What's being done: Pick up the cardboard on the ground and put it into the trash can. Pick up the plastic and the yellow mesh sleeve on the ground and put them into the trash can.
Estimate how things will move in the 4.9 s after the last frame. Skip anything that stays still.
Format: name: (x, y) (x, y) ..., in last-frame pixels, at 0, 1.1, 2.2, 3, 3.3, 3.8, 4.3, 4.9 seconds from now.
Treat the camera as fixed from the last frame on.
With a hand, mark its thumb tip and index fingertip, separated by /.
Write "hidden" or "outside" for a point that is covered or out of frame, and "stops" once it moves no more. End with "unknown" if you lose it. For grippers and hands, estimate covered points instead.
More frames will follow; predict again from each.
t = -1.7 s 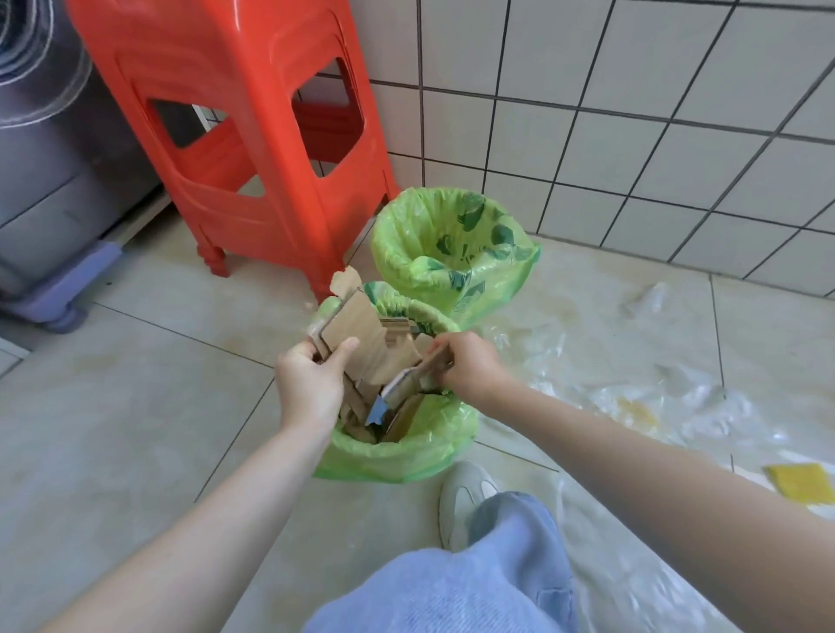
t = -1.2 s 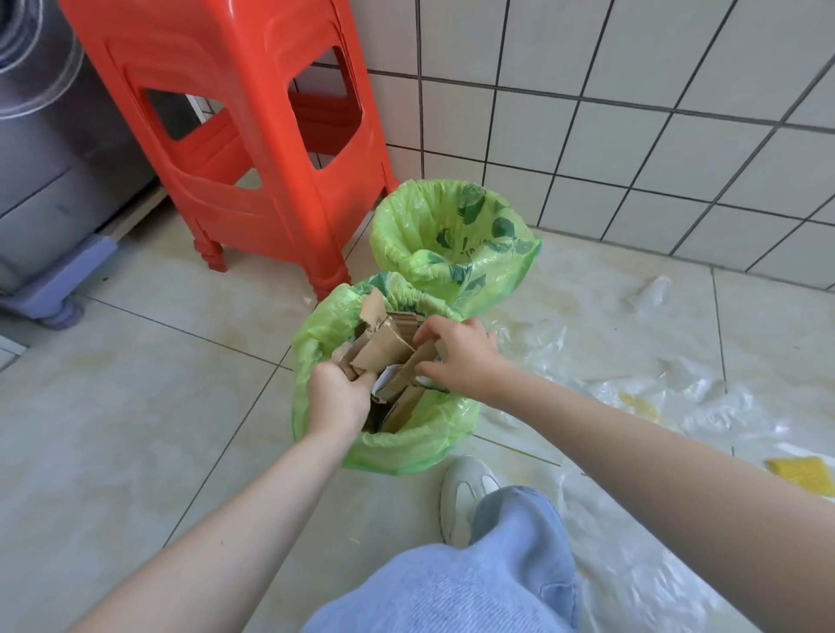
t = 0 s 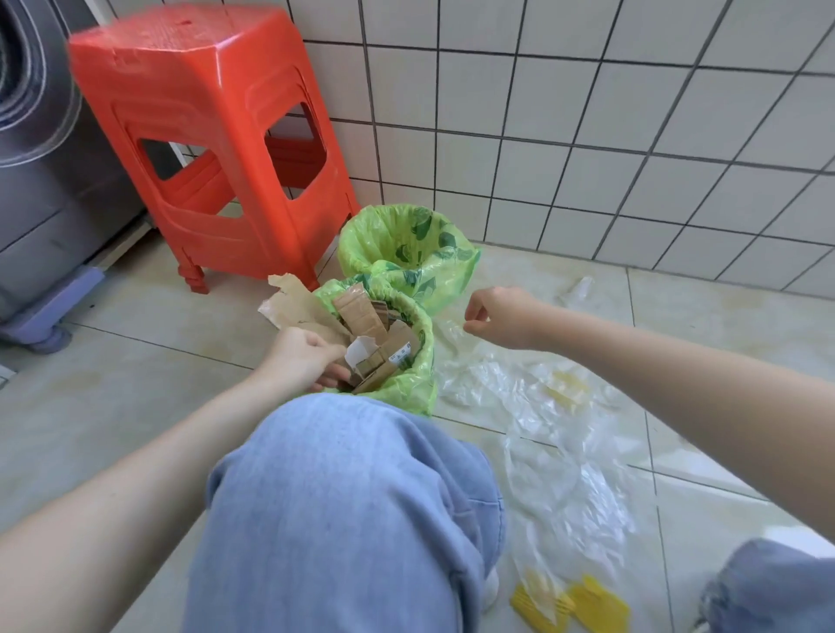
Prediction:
yellow mesh sleeve: (539, 606) (539, 606) (539, 606) (539, 606) (539, 606) (530, 611) (522, 615) (566, 503)
yellow mesh sleeve: (599, 606) (599, 606) (599, 606) (599, 606) (599, 606) (599, 606) (580, 609) (599, 506)
thin clear plastic film: (574, 509) (574, 509) (566, 524) (560, 533) (563, 506) (577, 563) (571, 542) (584, 487)
left hand: (341, 348)/(336, 362) (522, 441)/(544, 449) (533, 472)/(549, 478) (531, 541)/(543, 504) (531, 493)/(547, 495) (541, 608)/outside (523, 579)/(536, 610) (545, 493)/(560, 482)
right hand: (464, 321)/(471, 319) (650, 506)/(645, 508) (629, 507)/(604, 485) (587, 553)/(582, 513) (604, 529)/(594, 515) outside (617, 604)/(596, 608) (611, 517)/(611, 513)

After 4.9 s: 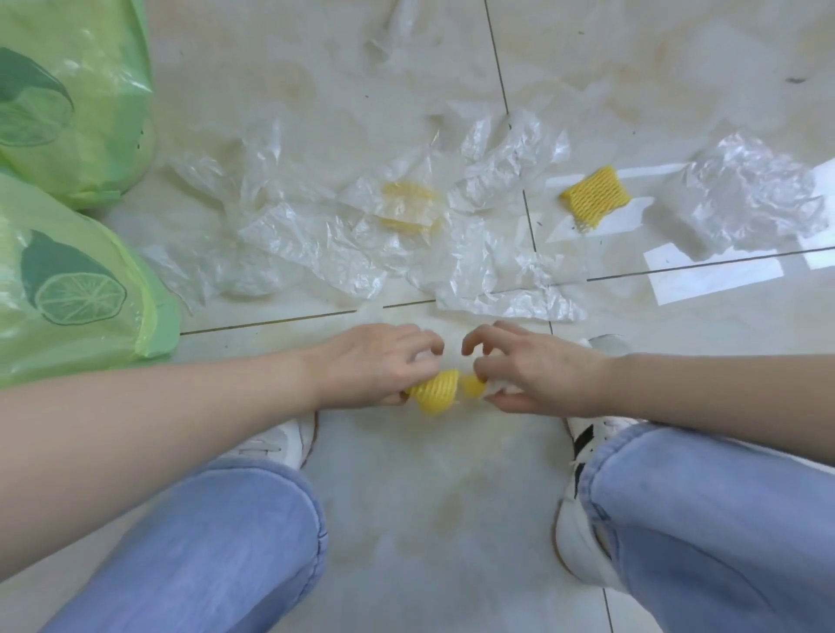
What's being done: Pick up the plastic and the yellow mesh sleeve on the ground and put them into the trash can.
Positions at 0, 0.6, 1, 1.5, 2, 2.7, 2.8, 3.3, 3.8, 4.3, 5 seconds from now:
yellow mesh sleeve: (434, 389) (253, 219) (239, 263) (260, 276) (243, 214) (271, 204) (268, 195) (200, 108) outside outside hidden
yellow mesh sleeve: (472, 385) (549, 202) (545, 218) (528, 183) (485, 173) hidden hidden hidden hidden hidden hidden
yellow mesh sleeve: (595, 196) (595, 196) (613, 178) (549, 229) (497, 220) (520, 233) (523, 230) (514, 150) (297, 58) outside outside
yellow mesh sleeve: (410, 206) (410, 206) (410, 206) (410, 206) (410, 206) (430, 212) (434, 215) (434, 139) stops
thin clear plastic film: (450, 363) (562, 211) (557, 200) (549, 185) (511, 167) (528, 124) (531, 117) (544, 84) outside outside outside
wrinkled clear plastic sheet: (313, 245) (313, 245) (313, 245) (315, 250) (295, 202) (330, 209) (329, 202) (276, 109) outside outside outside
left hand: (403, 387)/(417, 369) (242, 256)/(251, 226) (234, 296)/(224, 275) (239, 315)/(250, 291) (245, 255)/(240, 239) (301, 258)/(287, 263) (308, 244)/(289, 252) (260, 165)/(249, 179) (4, 15)/outside outside outside
right hand: (491, 392)/(493, 382) (555, 212)/(564, 202) (558, 221)/(564, 223) (543, 195)/(553, 194) (500, 182)/(495, 175) (516, 199)/(516, 191) (522, 193)/(524, 198) (516, 99)/(522, 106) outside outside outside

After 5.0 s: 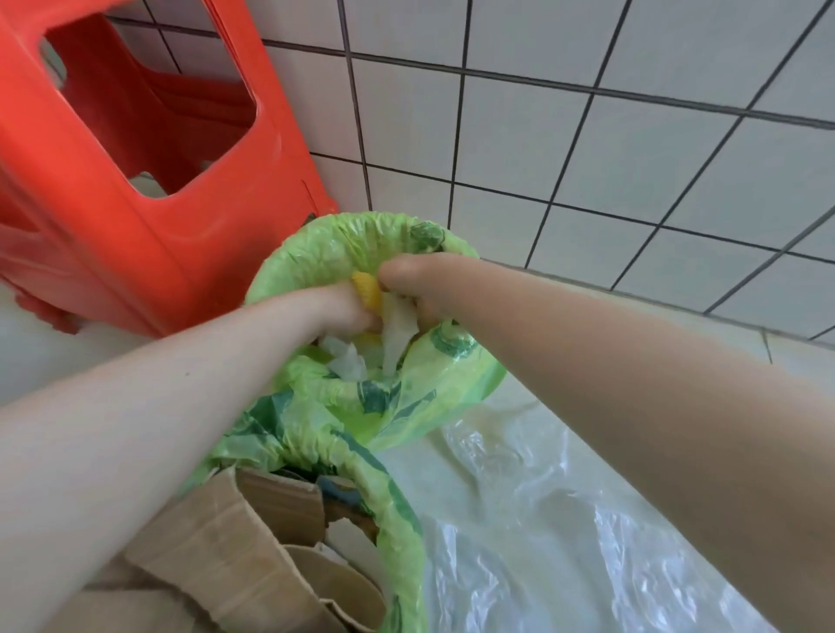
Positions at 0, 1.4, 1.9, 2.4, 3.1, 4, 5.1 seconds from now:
yellow mesh sleeve: (368, 291) (400, 332) hidden hidden hidden hidden hidden
yellow mesh sleeve: (762, 565) (762, 565) (762, 565) (762, 565) (762, 558) hidden outside
wrinkled clear plastic sheet: (344, 355) (395, 330) (395, 330) (395, 330) (395, 330) (395, 330) hidden
clear plastic wrapper: (509, 450) (509, 450) (509, 450) (509, 450) (509, 450) (509, 450) (596, 532)
small clear plastic scrap: (467, 581) (467, 581) (467, 581) outside outside (640, 610) hidden
long clear plastic strip: (659, 574) (659, 574) (659, 574) outside outside outside outside
left hand: (386, 325)/(390, 323) (452, 278)/(462, 275) (605, 590)/(587, 528) outside/(505, 604) outside (590, 601)/(625, 606) (603, 587)/(607, 554)
right hand: (391, 286)/(391, 301) (512, 290)/(489, 269) (656, 566)/(642, 527) outside/(727, 601) (773, 613)/(756, 554) outside/(797, 603) outside

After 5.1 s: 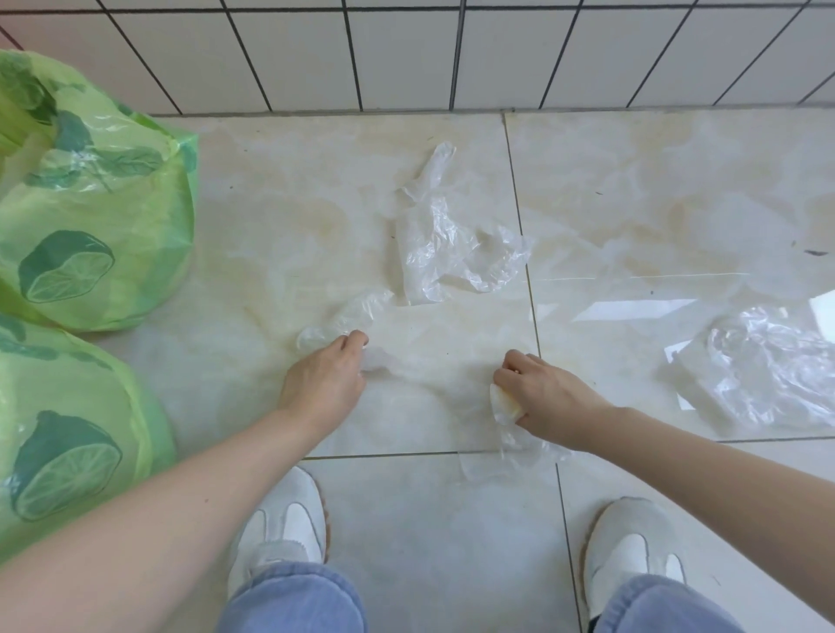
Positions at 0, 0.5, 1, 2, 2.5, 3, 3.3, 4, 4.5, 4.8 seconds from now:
yellow mesh sleeve: (510, 406) (551, 374) (626, 338) (703, 371) (659, 372) (606, 355) (580, 309) (449, 184) (447, 204) (458, 225)
clear plastic wrapper: (350, 326) (434, 370) (487, 358) (526, 324) (513, 356) (452, 368) (438, 311) (431, 300) (417, 305) (394, 302)
long clear plastic strip: (509, 437) (557, 403) (646, 357) hidden hidden hidden hidden hidden hidden hidden
crumpled clear plastic bag: (761, 368) (761, 368) (761, 368) (799, 342) (699, 329) (611, 317) (552, 288) (475, 218) (468, 243) (474, 257)
twisted clear plastic piece: (431, 228) (431, 228) (431, 228) (431, 228) (431, 228) (431, 228) (431, 228) (429, 171) (440, 199) (450, 229)
left hand: (352, 363)/(358, 339) (405, 372)/(397, 369) (462, 342)/(481, 309) (492, 337)/(508, 323) (493, 351)/(513, 298) (405, 392)/(421, 360) (413, 328)/(412, 307) (415, 294)/(428, 239) (403, 301)/(398, 252) (387, 300)/(380, 271)
right hand: (514, 404)/(499, 382) (561, 381)/(561, 371) (617, 353)/(619, 303) (717, 382)/(709, 355) (683, 389)/(669, 370) (601, 371)/(608, 361) (575, 317)/(579, 310) (466, 181)/(427, 140) (461, 204)/(449, 185) (473, 224)/(463, 213)

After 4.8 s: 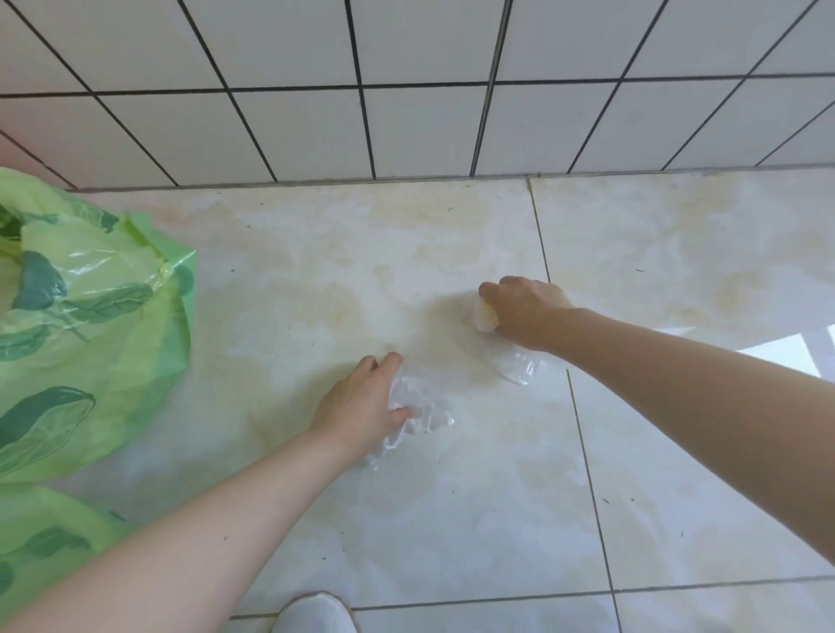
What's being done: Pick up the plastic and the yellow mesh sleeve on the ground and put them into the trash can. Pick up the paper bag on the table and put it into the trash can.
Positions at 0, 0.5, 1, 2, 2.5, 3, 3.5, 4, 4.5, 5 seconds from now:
yellow mesh sleeve: (487, 313) (450, 324) (238, 283) outside (33, 331) (22, 319) (10, 306) stops
clear plastic wrapper: (417, 405) (354, 382) (46, 211) outside (25, 334) outside outside outside outside hidden
crumpled clear plastic bag: (506, 350) (456, 375) (228, 359) outside (22, 347) outside outside stops
twisted clear plastic piece: (478, 316) (437, 319) hidden hidden hidden hidden hidden hidden hidden hidden
left hand: (411, 407)/(401, 369) (329, 406)/(316, 394) (92, 255)/(101, 239) outside (6, 367)/(23, 339) outside outside unknown
right hand: (504, 314)/(491, 298) (447, 344)/(449, 325) (96, 257)/(198, 249) outside (44, 297)/(35, 282) outside outside unknown

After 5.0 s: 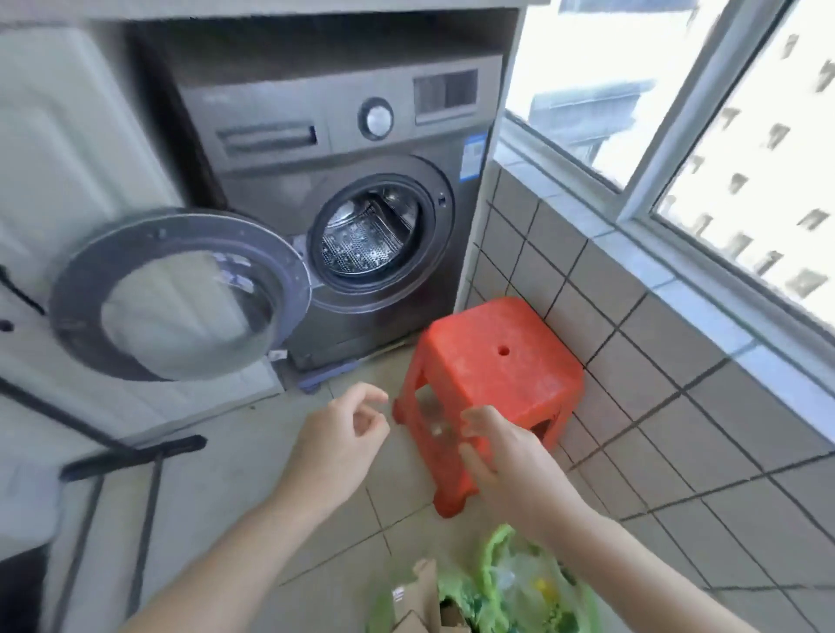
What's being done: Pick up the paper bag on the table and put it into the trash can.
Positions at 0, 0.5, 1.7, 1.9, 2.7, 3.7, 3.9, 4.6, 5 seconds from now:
crumpled brown paper bag: hidden outside outside outside outside (428, 349) (457, 499) (417, 607) (455, 616)
crumpled brown paper bag: hidden outside outside outside outside (512, 486) outside outside outside
left hand: (380, 420)/(392, 406) outside outside outside outside (416, 296)/(425, 273) (450, 468)/(464, 443) (426, 592)/(434, 581) (453, 627)/(463, 600)
right hand: (461, 442)/(458, 416) outside outside outside outside (524, 505)/(535, 468) outside outside outside

